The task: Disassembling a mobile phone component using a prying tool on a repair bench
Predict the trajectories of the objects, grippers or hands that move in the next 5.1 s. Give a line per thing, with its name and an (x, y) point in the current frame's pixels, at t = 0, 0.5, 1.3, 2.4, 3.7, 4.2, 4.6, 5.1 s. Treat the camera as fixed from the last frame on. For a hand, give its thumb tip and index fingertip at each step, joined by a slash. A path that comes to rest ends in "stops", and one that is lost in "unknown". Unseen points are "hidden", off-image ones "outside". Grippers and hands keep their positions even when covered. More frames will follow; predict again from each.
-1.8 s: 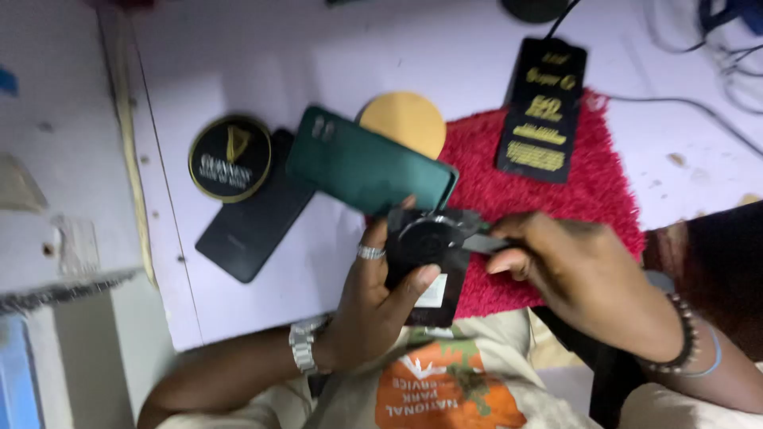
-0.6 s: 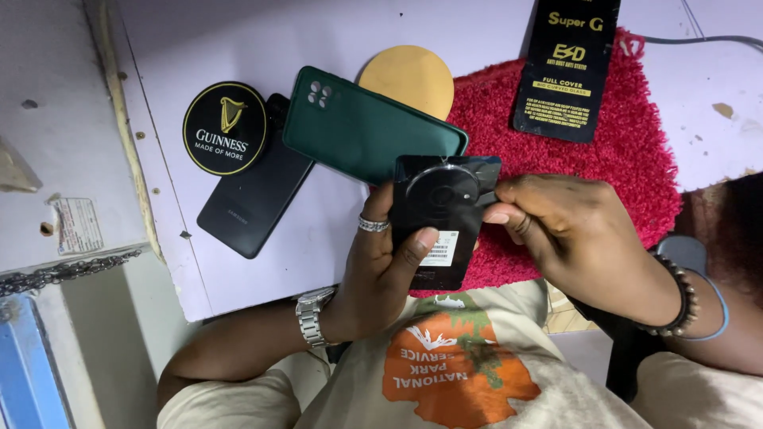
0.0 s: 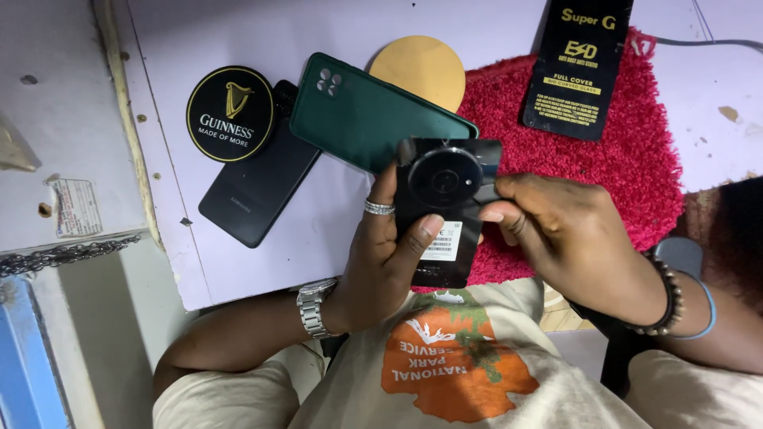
black phone back cover with round camera ring: (445, 211) (436, 204) (440, 212) (438, 216) (444, 222) (438, 226) stops
flat metal prying blade: (489, 192) (491, 184) (489, 203) (484, 203) (497, 215) (489, 213) (485, 209) (489, 215)
left hand: (433, 222)/(405, 153) (424, 217)/(392, 151) (447, 239)/(395, 156) (441, 235)/(396, 160) (446, 237)/(409, 150) (437, 236)/(403, 151) (434, 233)/(395, 151) (441, 237)/(402, 145)
right hand: (490, 217)/(492, 210) (505, 198)/(509, 198) (502, 202)/(494, 242) (493, 218)/(493, 241) (517, 214)/(527, 232) (510, 221)/(508, 241) (501, 223)/(503, 241) (504, 222)/(512, 243)

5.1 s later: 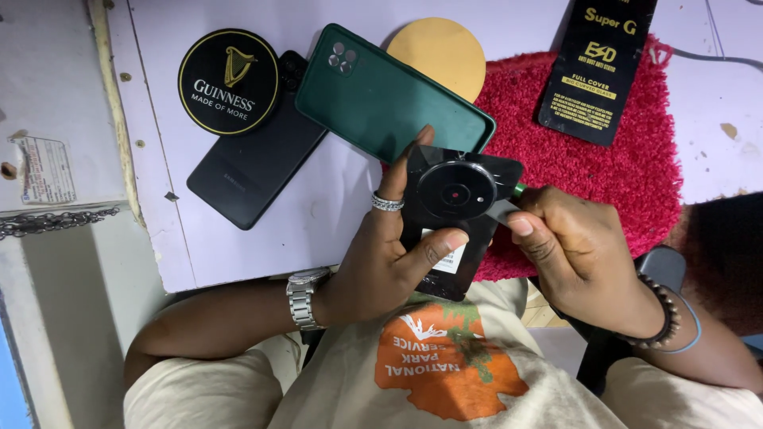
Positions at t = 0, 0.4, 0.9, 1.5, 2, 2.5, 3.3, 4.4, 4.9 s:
black phone back cover with round camera ring: (454, 220) (454, 222) (447, 215) (444, 218) (445, 210) (440, 204) (440, 207) (431, 207) (448, 215)
flat metal prying blade: (503, 213) (502, 211) (513, 208) (509, 206) (510, 197) (507, 191) hidden (480, 197) (502, 197)
round yellow sponge: (436, 61) (436, 61) (436, 61) (455, 38) (695, 83) (655, 83) (494, 195) (500, 221) (530, 209)
left hand: (459, 233)/(423, 134) (460, 233)/(424, 136) (455, 222)/(424, 139) (452, 221)/(429, 156) (451, 214)/(426, 151) (448, 211)/(421, 147) (446, 217)/(421, 157) (438, 218)/(410, 168) (447, 226)/(430, 182)
right hand: (521, 222)/(523, 243) (514, 221)/(519, 241) (633, 80)/(710, 2) (467, 31)/(478, 18) (751, 9)/(734, 33) (698, 104)/(692, 47) (488, 217)/(509, 201) (488, 232)/(489, 205) (527, 208)/(534, 222)

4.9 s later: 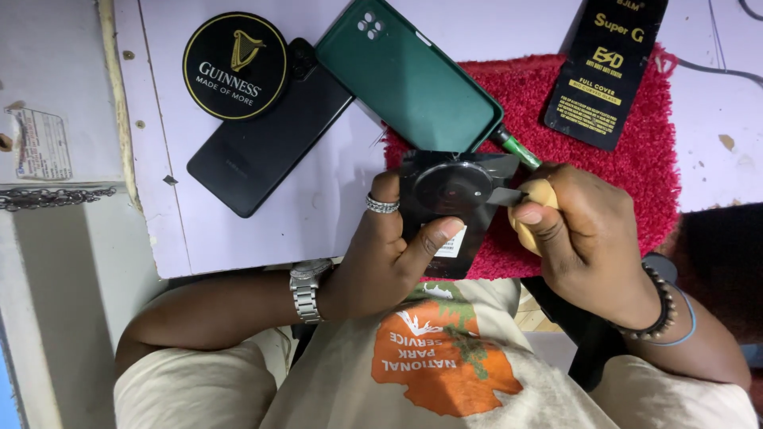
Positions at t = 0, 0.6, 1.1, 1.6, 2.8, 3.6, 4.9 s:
round yellow sponge: (533, 210) (531, 217) (522, 222) (523, 224) (514, 231) (521, 224) (506, 225)
left hand: (450, 222)/(435, 178) (454, 226)/(436, 181) (453, 227)/(435, 182) (456, 232)/(434, 190) (456, 235)/(429, 200) (459, 232)/(428, 200) (456, 222)/(440, 177)
right hand: (530, 208)/(535, 223) (527, 209)/(528, 231) (519, 215)/(520, 236) (516, 219)/(528, 238) (509, 220)/(517, 247) (509, 224)/(539, 234) (498, 220)/(516, 237)

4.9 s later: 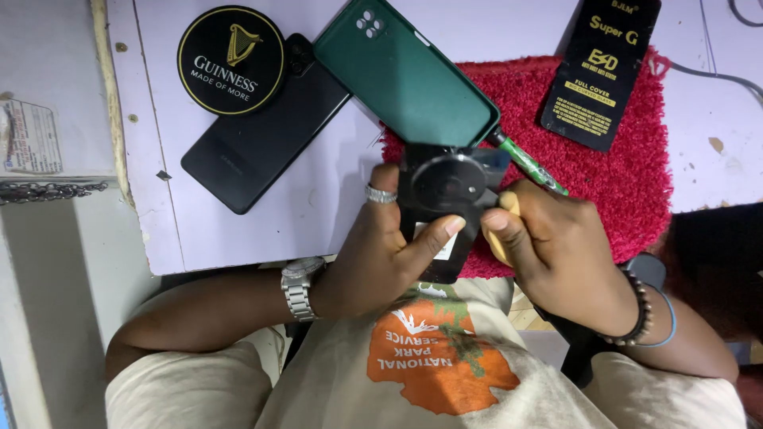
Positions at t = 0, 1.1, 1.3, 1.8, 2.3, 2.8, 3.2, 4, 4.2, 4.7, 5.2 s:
black phone back cover with round camera ring: (446, 210) (462, 239) (462, 240) (465, 242) (464, 243) (448, 214) (453, 219) (466, 227) (474, 237) (446, 217) (451, 223)
flat metal prying blade: (489, 200) (520, 249) (516, 249) (517, 254) (519, 254) (507, 207) (504, 208) (518, 219) (532, 231) (504, 211) (532, 205)
round yellow sponge: (502, 224) (572, 111) stops
left hand: (453, 220)/(437, 175) (451, 209)/(461, 188) (438, 203)/(452, 175) (439, 206)/(439, 221) (444, 207)/(457, 215) (461, 226)/(430, 169) (464, 226)/(441, 166) (472, 241)/(454, 197) (478, 251)/(457, 207) (460, 220)/(434, 154) (463, 227)/(444, 164)
right hand: (495, 219)/(512, 236) (511, 217)/(491, 199) (506, 222)/(489, 205) (509, 230)/(493, 217) (513, 231)/(494, 220) (516, 232)/(523, 245) (522, 220)/(516, 232) (531, 219)/(556, 240) (540, 214)/(561, 232) (520, 229)/(538, 246) (556, 220)/(567, 242)

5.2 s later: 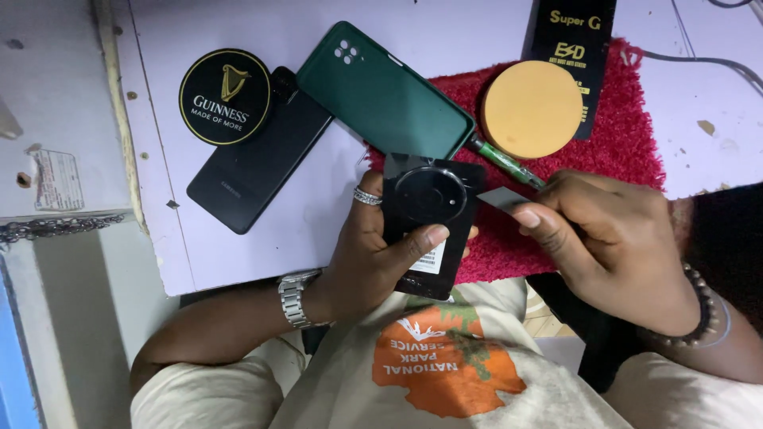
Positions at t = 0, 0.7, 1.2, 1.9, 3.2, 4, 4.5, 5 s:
black phone back cover with round camera ring: (429, 224) (436, 231) (435, 233) (430, 227) (436, 231) (427, 257) (426, 259) (475, 309)
flat metal prying blade: (503, 200) (490, 203) (484, 206) (480, 205) (499, 206) (475, 240) (493, 245) (519, 253)
left hand: (440, 228)/(417, 169) (442, 241)/(424, 197) (441, 244)/(418, 206) (439, 234)/(416, 176) (444, 241)/(414, 146) (374, 245)/(404, 209) (384, 218)/(406, 244) (311, 346)/(428, 245)
right hand: (526, 212)/(542, 233) (508, 211)/(529, 232) (503, 211)/(523, 231) (491, 223)/(528, 239) (525, 210)/(558, 228) (485, 249)/(488, 252) (501, 276)/(513, 258) (586, 308)/(589, 301)

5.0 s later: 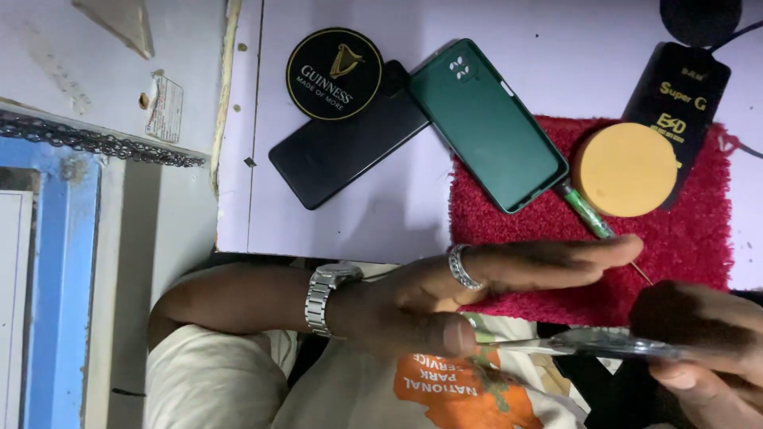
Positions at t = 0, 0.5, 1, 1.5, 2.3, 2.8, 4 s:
black phone back cover with round camera ring: (572, 346) (562, 313) (520, 322) (510, 278) (494, 271) (493, 274) (494, 264)
flat metal prying blade: (594, 301) (645, 322) (579, 339) (596, 276) (578, 251) (573, 253) (553, 251)
left hand: (467, 345)/(596, 278) (554, 297)/(566, 239) (548, 287)/(551, 244) (529, 235)/(530, 175) (528, 271)/(522, 183) (529, 265)/(522, 188) (525, 276)/(503, 204)
right hand: (661, 370)/(654, 363) (682, 355)/(695, 317) outside (613, 278)/(639, 231) (589, 263)/(581, 258) (589, 264)/(574, 277) (564, 255)/(555, 270)

